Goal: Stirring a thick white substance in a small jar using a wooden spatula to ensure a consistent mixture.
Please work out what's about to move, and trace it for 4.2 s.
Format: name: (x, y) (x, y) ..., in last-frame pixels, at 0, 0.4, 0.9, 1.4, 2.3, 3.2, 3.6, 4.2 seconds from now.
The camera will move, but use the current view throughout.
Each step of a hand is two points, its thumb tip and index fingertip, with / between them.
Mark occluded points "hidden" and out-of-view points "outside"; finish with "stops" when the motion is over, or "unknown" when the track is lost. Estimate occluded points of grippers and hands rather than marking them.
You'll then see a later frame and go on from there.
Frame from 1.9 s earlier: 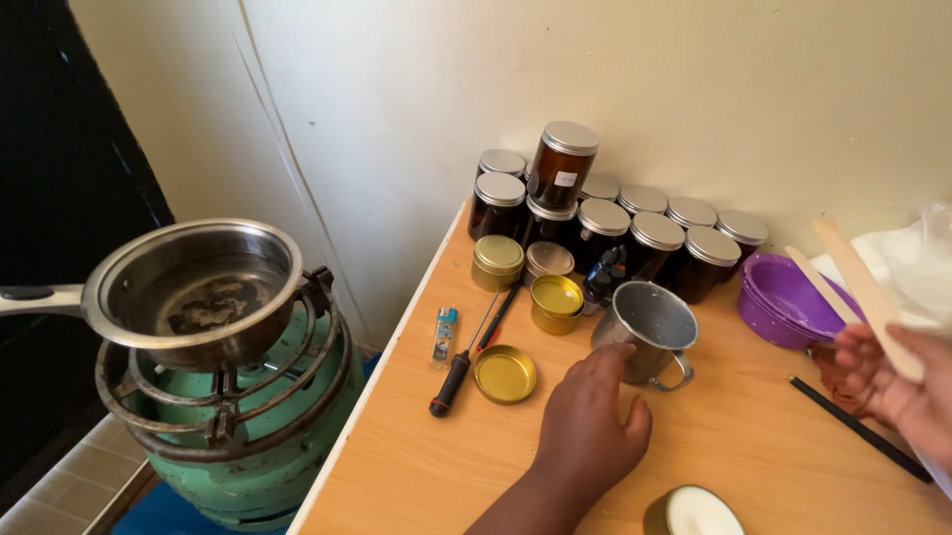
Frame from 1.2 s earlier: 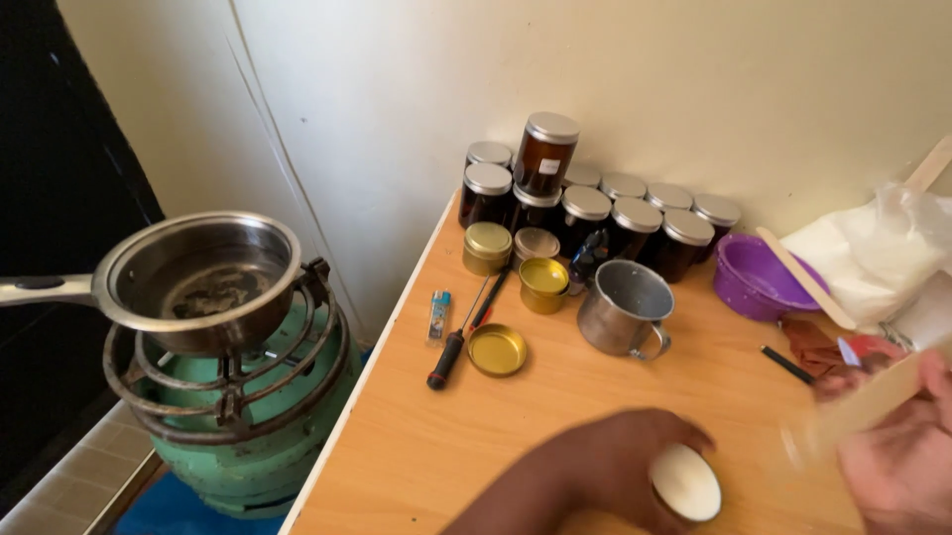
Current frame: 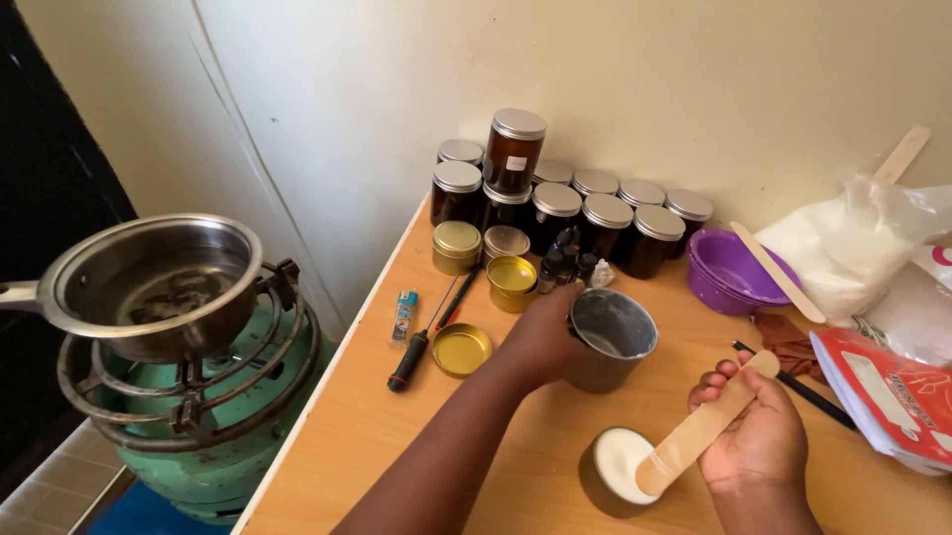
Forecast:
wooden spatula: (708, 424) (738, 416) (774, 405) (788, 407) (758, 418) (774, 415) (792, 420) (772, 421)
left hand: (623, 359)/(606, 316) (594, 410)/(579, 365) (628, 498)/(627, 443) (619, 491)/(623, 436) (623, 497)/(619, 437) (618, 509)/(644, 422) (610, 511)/(635, 439) (617, 518)/(630, 444)
right hand: (743, 371)/(742, 355) (784, 379)/(793, 357) (836, 361)/(828, 338) (854, 366)/(873, 338) (821, 370)/(829, 376) (835, 369)/(851, 356) (860, 368)/(875, 384) (836, 375)/(843, 373)

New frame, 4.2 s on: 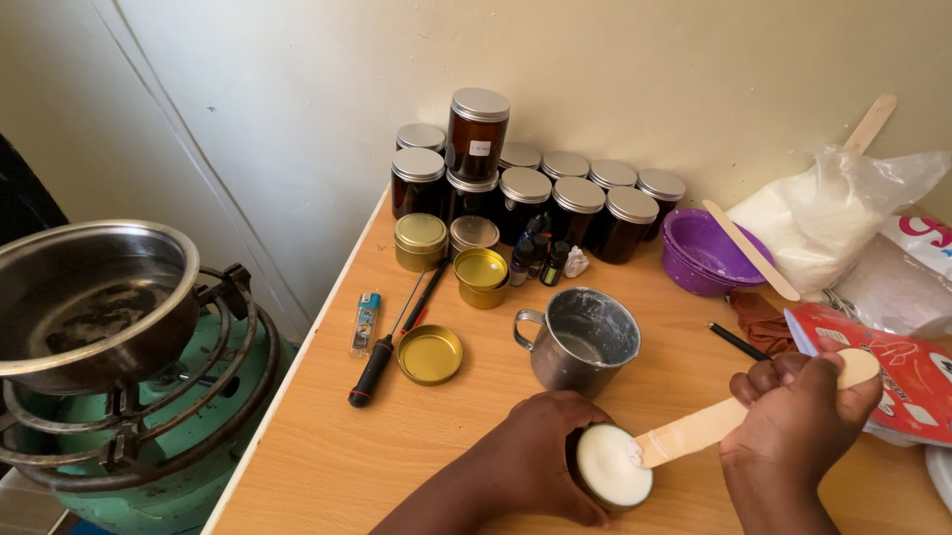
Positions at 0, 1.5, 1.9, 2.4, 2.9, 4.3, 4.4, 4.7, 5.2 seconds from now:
wooden spatula: (756, 409) (767, 410) (732, 413) (755, 402) (757, 395) (751, 402) (750, 401) (741, 402) (772, 406)
left hand: (602, 527)/(613, 442) (602, 530)/(612, 432) (601, 531)/(611, 436) (602, 534)/(627, 413) (585, 521)/(617, 424) (597, 534)/(615, 443) outside/(614, 443) (598, 534)/(614, 442) (591, 532)/(606, 416)
right hand: (819, 358)/(827, 356) (842, 352)/(847, 362) (783, 358)/(795, 355) (848, 337)/(835, 342) (856, 334)/(812, 351) (828, 347)/(827, 373) (832, 346)/(824, 372) (815, 349)/(805, 355) (869, 347)/(842, 368)

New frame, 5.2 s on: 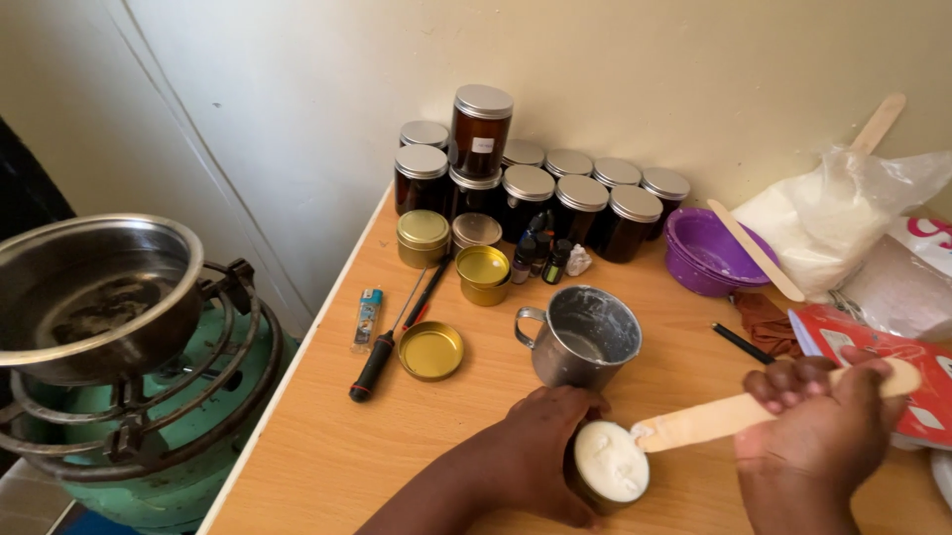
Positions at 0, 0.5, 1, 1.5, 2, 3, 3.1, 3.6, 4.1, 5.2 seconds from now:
wooden spatula: (773, 407) (738, 405) (760, 405) (762, 409) (746, 410) (767, 411) (766, 411) (769, 411) (768, 406) (761, 402)
left hand: (589, 531)/(606, 415) (585, 522)/(609, 431) (591, 523)/(601, 427) (589, 521)/(602, 428) (591, 523)/(604, 425) (594, 514)/(607, 422) (595, 515)/(606, 420) (596, 512)/(614, 433) (593, 512)/(618, 438) (589, 513)/(611, 402)
right hand: (872, 348)/(845, 369) (831, 354)/(799, 359) (856, 350)/(835, 357) (852, 352)/(831, 366) (821, 354)/(802, 360) (852, 365)/(865, 353) (854, 368)/(867, 353) (867, 368)/(849, 385) (873, 369)/(850, 366) (878, 363)/(807, 382)

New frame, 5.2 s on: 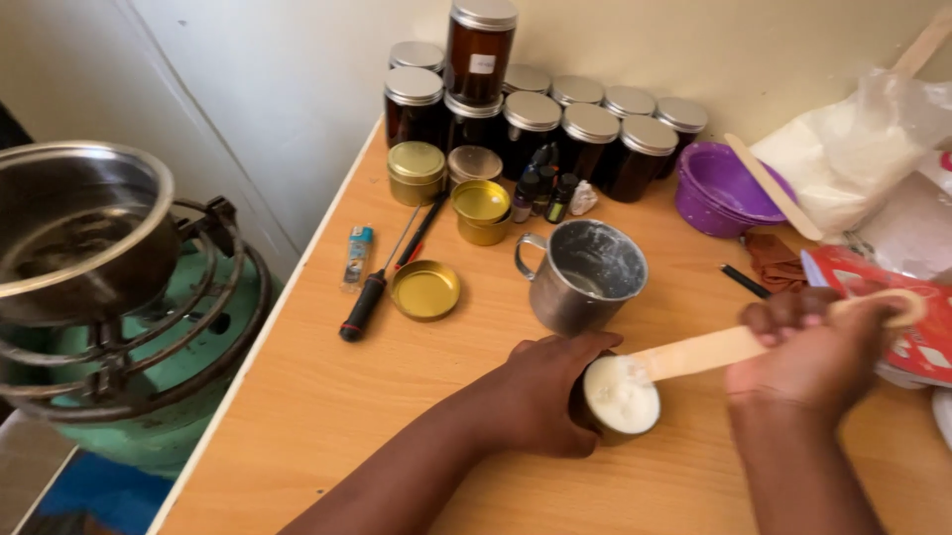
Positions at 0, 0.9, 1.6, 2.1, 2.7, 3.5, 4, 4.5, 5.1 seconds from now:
left hand: (590, 446)/(616, 338) (592, 453)/(609, 347) (596, 450)/(620, 378) (591, 450)/(623, 376) (601, 456)/(622, 375) (598, 463)/(624, 382) stops
right hand: (909, 294)/(825, 316) (924, 291)/(873, 311) (903, 293)/(830, 313) (880, 287)/(825, 302) (930, 296)/(861, 315) (921, 289)/(856, 299) (921, 289)/(864, 302) (916, 288)/(861, 308) (873, 283)/(825, 285)

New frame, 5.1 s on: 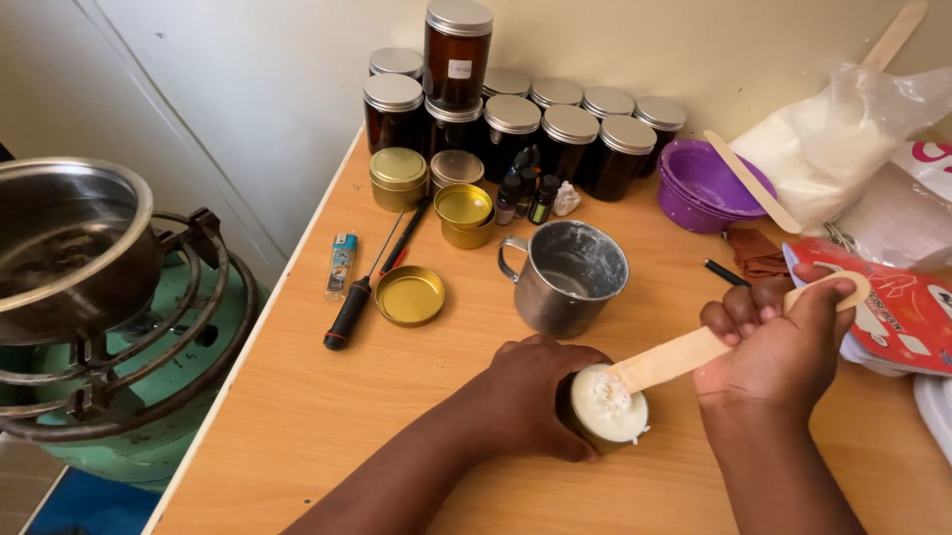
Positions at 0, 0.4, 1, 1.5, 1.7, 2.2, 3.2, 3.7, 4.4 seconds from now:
wooden spatula: (739, 333) (732, 334) (775, 335) (769, 338) (747, 334) (774, 330) stops
left hand: (591, 465)/(615, 379) (583, 461)/(613, 383) (590, 465)/(602, 380) (587, 467)/(609, 382) (589, 464)/(597, 392) (588, 453)/(608, 368) (618, 376)/(604, 380) (612, 406)/(572, 384) (618, 401)/(605, 391)
right hand: (847, 274)/(801, 278) (838, 273)/(797, 280) (907, 285)/(862, 299) (892, 279)/(831, 313) (872, 284)/(792, 314) (908, 275)/(852, 278) (893, 273)/(843, 278) stops

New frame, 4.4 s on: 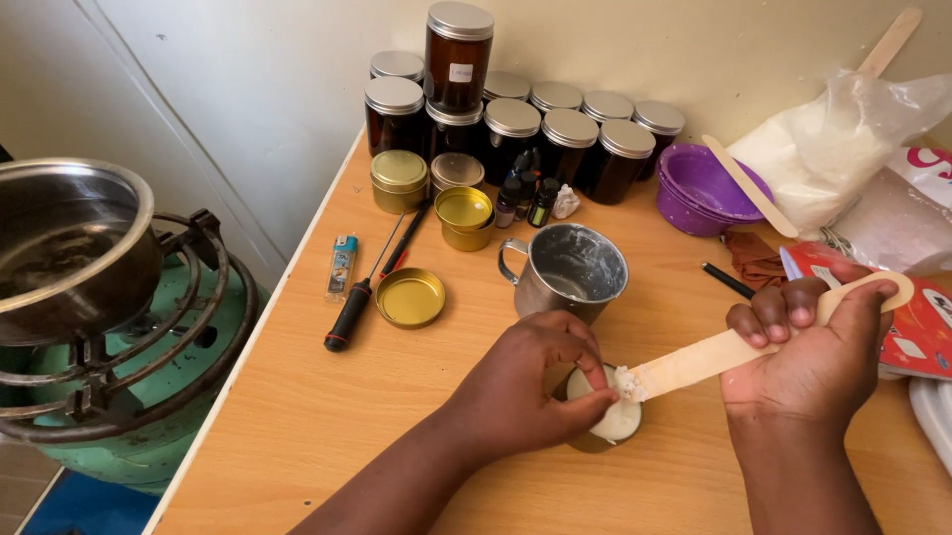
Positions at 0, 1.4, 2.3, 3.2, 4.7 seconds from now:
wooden spatula: (769, 336) (723, 274) (698, 271) (764, 318) (746, 330)
left hand: (616, 402)/(603, 392) (581, 336)/(584, 308) (553, 314)/(509, 239) (580, 462)/(576, 353) (600, 464)/(607, 379)
right hand: (886, 274)/(842, 278) (799, 254)/(799, 252) (798, 276)/(778, 280) (881, 262)/(840, 261) (837, 271)/(812, 276)

